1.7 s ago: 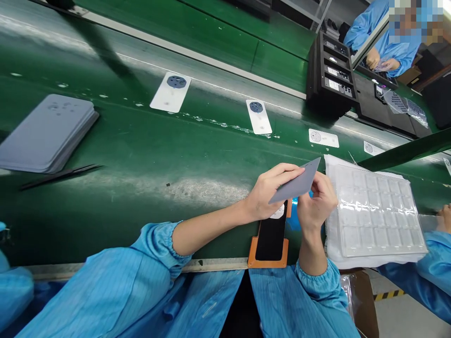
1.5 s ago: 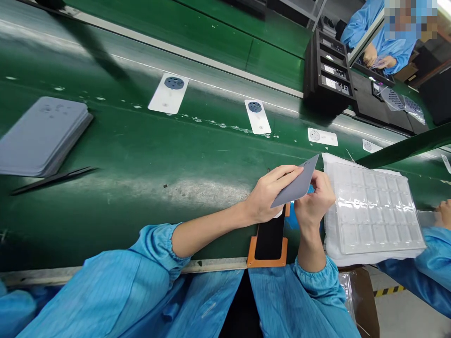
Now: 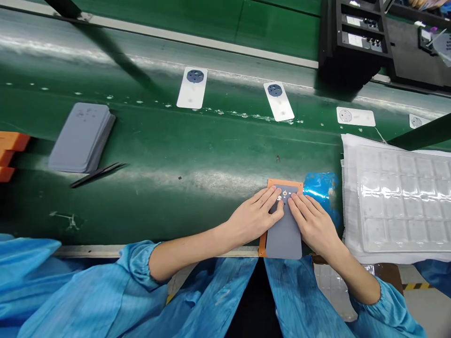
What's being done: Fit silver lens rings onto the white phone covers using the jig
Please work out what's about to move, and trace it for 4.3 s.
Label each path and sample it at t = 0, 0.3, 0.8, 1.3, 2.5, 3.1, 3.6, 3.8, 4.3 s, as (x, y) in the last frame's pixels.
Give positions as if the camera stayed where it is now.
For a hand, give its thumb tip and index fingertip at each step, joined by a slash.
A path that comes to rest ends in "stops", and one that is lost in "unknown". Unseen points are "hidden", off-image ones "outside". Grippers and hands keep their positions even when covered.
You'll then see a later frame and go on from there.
white phone cover: (284, 223) (283, 224) (284, 220) (328, 188) (330, 113) (341, 107) stops
white phone cover: (279, 100) (279, 100) (279, 100) (279, 100) (279, 100) (301, 101) (282, 150) (279, 142) (276, 146)
silver lens ring: (285, 196) (285, 196) (285, 196) hidden (304, 121) hidden hidden hidden hidden
left hand: (273, 211)/(281, 204) (270, 219)/(281, 205) (267, 225)/(281, 210) (318, 210)/(317, 207) (276, 135)/(273, 134) (227, 100)/(234, 109) (274, 150)/(277, 146) (284, 157)/(278, 157) (283, 156)/(277, 152)
right hand: (299, 215)/(286, 202) (297, 220)/(285, 199) (301, 228)/(285, 211) (337, 193)/(323, 185) (311, 124)/(323, 115) (300, 121)/(316, 111) (303, 151)/(298, 152) (390, 202)/(389, 197) (359, 257)/(353, 247)

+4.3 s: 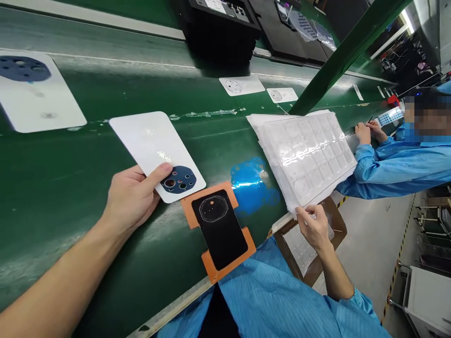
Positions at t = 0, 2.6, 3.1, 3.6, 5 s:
white phone cover: (159, 155) (139, 130) (35, 119) outside outside
silver lens ring: hidden (285, 182) (297, 184) (307, 184) (210, 209)
empty clear plastic tray: (310, 158) (315, 240) (302, 238) stops
left hand: (181, 164)/(173, 161) (186, 152)/(175, 149) (145, 142)/(113, 133) outside (91, 146)/(115, 159)
right hand: (301, 214)/(294, 210) (341, 222)/(343, 217) (299, 192)/(303, 185) (301, 189)/(307, 179) (205, 197)/(218, 199)

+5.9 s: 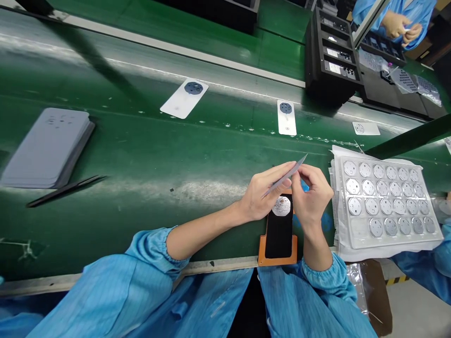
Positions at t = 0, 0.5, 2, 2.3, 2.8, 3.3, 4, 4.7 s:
white phone cover: (286, 176) (289, 181) (285, 227) (282, 227) (282, 227) (329, 210) (346, 173) (308, 128)
white phone cover: (286, 117) (286, 117) (286, 117) (286, 117) (286, 117) (286, 117) (286, 117) (322, 122)
silver lens ring: (281, 206) (281, 206) (281, 206) (281, 206) (281, 206) (291, 198) (317, 177) (287, 123)
left hand: (290, 184)/(299, 165) (290, 192)/(301, 165) (268, 220)/(278, 210) (265, 226)/(277, 210) (268, 233)/(278, 216) (314, 214)/(316, 214) (304, 184)/(298, 178) (284, 159)/(279, 168)
right hand: (297, 172)/(292, 171) (298, 173)/(292, 175) (295, 221)/(282, 211) (294, 224)/(281, 207) (298, 235)/(282, 221) (327, 203)/(324, 202) (324, 166)/(327, 164) (319, 128)/(325, 132)

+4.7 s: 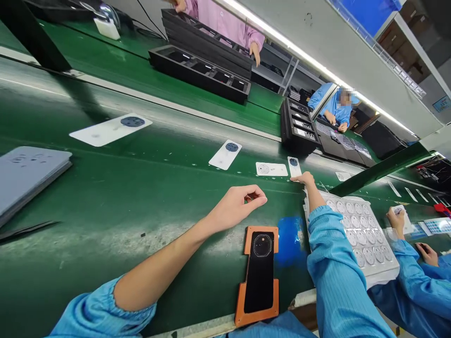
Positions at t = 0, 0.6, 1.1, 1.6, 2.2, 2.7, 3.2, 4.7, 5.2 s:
white phone cover: (295, 168) (288, 215) (262, 183) (247, 174) (247, 174) (264, 193) (275, 210) (272, 265) (267, 268)
silver lens ring: hidden hidden (324, 220) (265, 242) stops
left hand: (268, 197)/(264, 205) (271, 215)/(271, 219) (264, 194)/(259, 192) (257, 180)/(255, 174) (258, 182)/(256, 177) (275, 204)/(274, 208) (277, 216)/(283, 204) (256, 269)/(267, 255) (248, 264)/(261, 248)
right hand: (293, 171)/(298, 174) (307, 219)/(302, 212) (324, 221)/(328, 215) (266, 240)/(271, 250) (262, 241)/(274, 238) (279, 212)/(279, 211) (282, 208)/(279, 207) (281, 260)/(269, 250) (277, 257)/(264, 247)

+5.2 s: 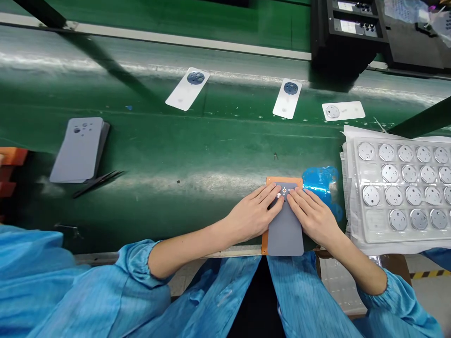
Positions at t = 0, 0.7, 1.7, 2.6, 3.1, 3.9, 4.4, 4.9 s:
white phone cover: (285, 220) (283, 221) (281, 218) (305, 247) hidden hidden hidden hidden
left hand: (269, 211)/(282, 198) (271, 218)/(284, 202) (272, 228)/(282, 206) (310, 221)/(311, 223) (296, 194)/(297, 195) (292, 198)/(298, 205) (292, 194)/(296, 201) (258, 157)/(261, 161)
right hand: (299, 209)/(285, 198) (296, 216)/(285, 196) (299, 225)/(286, 201) (333, 208)/(338, 203) (347, 207)/(354, 200) (340, 205)/(344, 199) (338, 214)/(339, 205) (278, 198)/(280, 187)

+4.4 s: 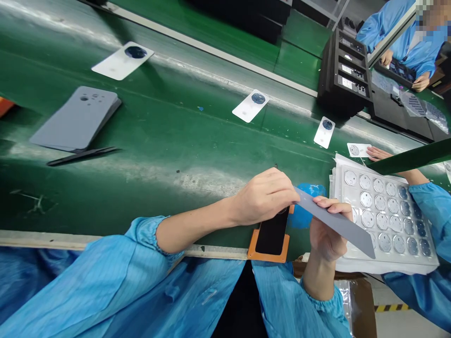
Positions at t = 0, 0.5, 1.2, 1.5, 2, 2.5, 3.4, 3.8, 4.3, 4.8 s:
white phone cover: (333, 221) (293, 134) (314, 109) (312, 120) stops
white phone cover: (324, 132) (324, 132) (324, 132) (320, 136) (311, 144) (292, 128) (239, 107) (236, 114) (263, 136) (287, 167)
silver lens ring: hidden (300, 174) (311, 122) (312, 128) stops
silver lens ring: (350, 178) (350, 178) (350, 178) (350, 179) (350, 180) (350, 181) (278, 205) stops
left hand: (296, 199)/(299, 204) (279, 164)/(272, 169) (277, 152)/(269, 153) (276, 147)/(269, 150) (276, 163)/(280, 145) (280, 152)/(274, 154) (267, 131)/(269, 133) (257, 122)/(263, 125) (287, 160)/(282, 162) (290, 178)/(298, 172)
right hand: (329, 220)/(330, 214) (288, 198)/(295, 188) (310, 130)/(312, 134) unknown

